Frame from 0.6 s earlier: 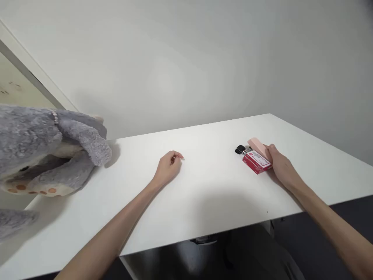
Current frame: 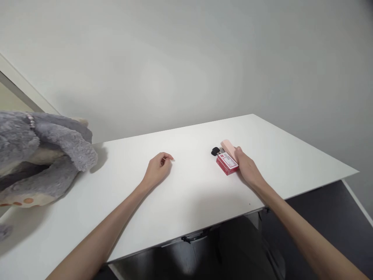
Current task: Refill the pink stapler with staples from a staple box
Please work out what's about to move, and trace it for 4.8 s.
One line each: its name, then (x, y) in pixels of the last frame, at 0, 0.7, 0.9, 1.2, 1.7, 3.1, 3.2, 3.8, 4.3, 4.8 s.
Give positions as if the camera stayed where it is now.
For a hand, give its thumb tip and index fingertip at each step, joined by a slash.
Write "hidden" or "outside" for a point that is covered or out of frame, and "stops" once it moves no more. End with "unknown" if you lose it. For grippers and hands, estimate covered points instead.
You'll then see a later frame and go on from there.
pink stapler: (229, 149) (201, 162) (201, 162) (198, 163) (195, 167) stops
red and white staple box: (226, 169) (195, 183) (196, 183) (194, 184) (188, 185) (156, 169) stops
red and white staple box: (227, 166) (195, 179) (195, 180) (193, 181) (187, 182) (155, 166) (155, 166) (140, 162) stops
red and white staple box: (228, 160) (195, 170) (195, 171) (192, 172) (187, 173) (153, 162) (152, 161) (138, 157) (122, 156) (129, 158)
black-headed keys: (216, 151) (190, 158) (190, 158) (187, 158) (184, 159) (182, 162) stops
left hand: (168, 160)/(173, 161) (177, 161)/(178, 158) (187, 175)/(183, 161) (192, 186)/(185, 163) (188, 189)/(185, 164) (158, 173)/(144, 156) (156, 171)/(144, 155) (144, 165)/(130, 150) (132, 158)/(115, 151) (130, 164)/(130, 152)
right hand: (238, 147)/(229, 151) (207, 161)/(200, 154) (207, 162)/(197, 156) (204, 165)/(193, 160) (200, 169)/(194, 162) (205, 167)/(201, 161) stops

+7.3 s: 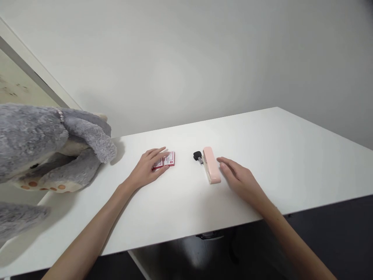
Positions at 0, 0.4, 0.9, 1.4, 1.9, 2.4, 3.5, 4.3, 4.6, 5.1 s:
pink stapler: (211, 164) (211, 164) (211, 164) (211, 164) (211, 164) (211, 164) (195, 156) (193, 159) (192, 158) (190, 161)
red and white staple box: (170, 159) (167, 158) (163, 155) (158, 156) stops
red and white staple box: (159, 163) (158, 161) (155, 159) (149, 160) stops
black-headed keys: (198, 156) (198, 156) (198, 156) (201, 156) (178, 165) (124, 184) (131, 167) stops
left hand: (167, 167)/(170, 153) (167, 166)/(168, 155) (165, 161)/(160, 148) (195, 169)/(207, 157) (176, 180)/(182, 171) (126, 201)/(122, 174) (178, 164)/(177, 150) (186, 168)/(182, 169) (188, 171)/(184, 171) (186, 174)/(190, 172)
right hand: (223, 165)/(217, 160) (222, 165)/(217, 160) (222, 165)/(217, 161) (222, 164)/(215, 161) (222, 166)/(215, 162) (221, 167)/(215, 164) (193, 162)/(192, 156) (191, 164)/(188, 159) (191, 162)/(187, 156) (190, 166)/(183, 160)

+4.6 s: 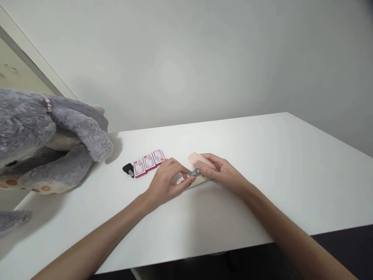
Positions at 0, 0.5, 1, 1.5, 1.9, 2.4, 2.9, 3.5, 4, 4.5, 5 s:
pink stapler: (200, 165) (199, 168) (198, 171) (198, 169) (197, 172) (194, 174) (195, 173) (194, 175) (193, 176) (195, 175) (202, 159)
left hand: (194, 178)/(189, 177) (192, 182)/(197, 180) (190, 182)/(194, 183) (187, 182)/(189, 184) (187, 182)/(191, 185) (189, 181)/(194, 181) (188, 182)/(194, 185) (188, 182)/(192, 185) (188, 182)/(192, 182) (183, 180)/(186, 183) (167, 164)/(161, 164)
right hand: (199, 169)/(193, 161) (199, 175)/(189, 166) (199, 179)/(188, 168) (199, 179)/(189, 169) (199, 182)/(189, 172) (198, 186)/(186, 172) (199, 182)/(189, 174) (199, 185)/(187, 174) (195, 186)/(186, 175) (198, 184)/(187, 173) (199, 162)/(198, 154)

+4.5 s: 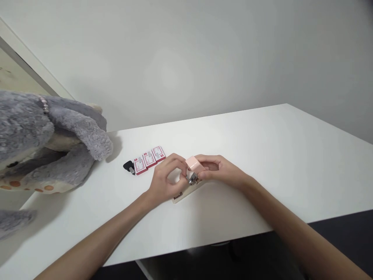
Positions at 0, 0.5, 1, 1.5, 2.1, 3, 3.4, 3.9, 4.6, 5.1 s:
pink stapler: (194, 168) (201, 153) (203, 151) (158, 140) stops
red and white staple box: (159, 154) (159, 154) (159, 154) (159, 154) (159, 154) (158, 153) (174, 158) (181, 159) (175, 153) (175, 150)
silver strip of staples: hidden (162, 159) (165, 162) (162, 160) (176, 156) hidden hidden hidden hidden hidden
left hand: (183, 174)/(185, 177) (166, 159)/(160, 160) (168, 161)/(162, 161) (165, 160)/(160, 163) (179, 161)/(177, 161) (170, 157)/(156, 142) (187, 169)/(171, 150) (180, 155)/(177, 148) (169, 147)/(167, 151) (175, 152)/(163, 147)
right hand: (197, 177)/(186, 167) (198, 156)/(197, 149) (202, 154)/(200, 149) (173, 150)/(173, 138) (175, 161)/(173, 158) (194, 139)/(187, 144) (178, 159)/(171, 165) (186, 153)/(180, 162) (194, 140)/(187, 146) (187, 146)/(185, 150)

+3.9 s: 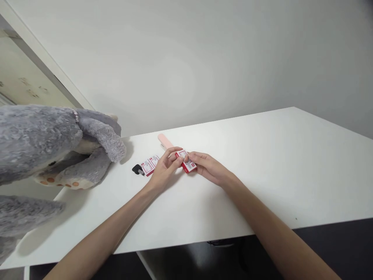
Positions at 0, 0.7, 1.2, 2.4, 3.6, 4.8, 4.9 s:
red and white staple box: (186, 161) (181, 155) (180, 152) (184, 154) (165, 167) (175, 176) (174, 177)
left hand: (184, 157)/(182, 151) (174, 149)/(173, 153) (180, 154)/(170, 150) (183, 156)/(180, 147) (154, 145)/(150, 138) (180, 174)/(188, 159) (178, 175)/(190, 159)
right hand: (189, 154)/(185, 163) (197, 143)/(191, 149) (191, 149)/(189, 152) (190, 148)/(186, 150) (195, 144)/(192, 149) stops

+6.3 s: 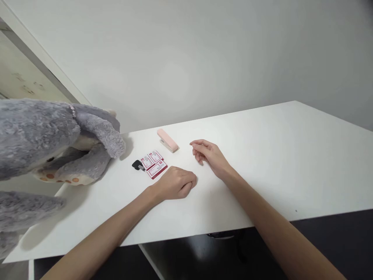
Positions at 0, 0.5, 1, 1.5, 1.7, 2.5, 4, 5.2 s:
pink stapler: (168, 141) (168, 141) (170, 141) (170, 140) (169, 139) (182, 137) (189, 145) (191, 153)
left hand: (185, 181)/(189, 190) (181, 170)/(185, 178) (176, 154)/(171, 138) (179, 155)/(170, 135) (180, 156)/(173, 138) (191, 170)/(192, 145) (183, 166)/(192, 156) (187, 157)/(182, 162)
right hand: (192, 145)/(191, 146) (192, 144)/(191, 146) (193, 145)/(191, 146) (193, 144)/(191, 145) (193, 144)/(191, 145) (194, 149)/(194, 142) (192, 154)/(193, 142) (184, 156)/(186, 151)

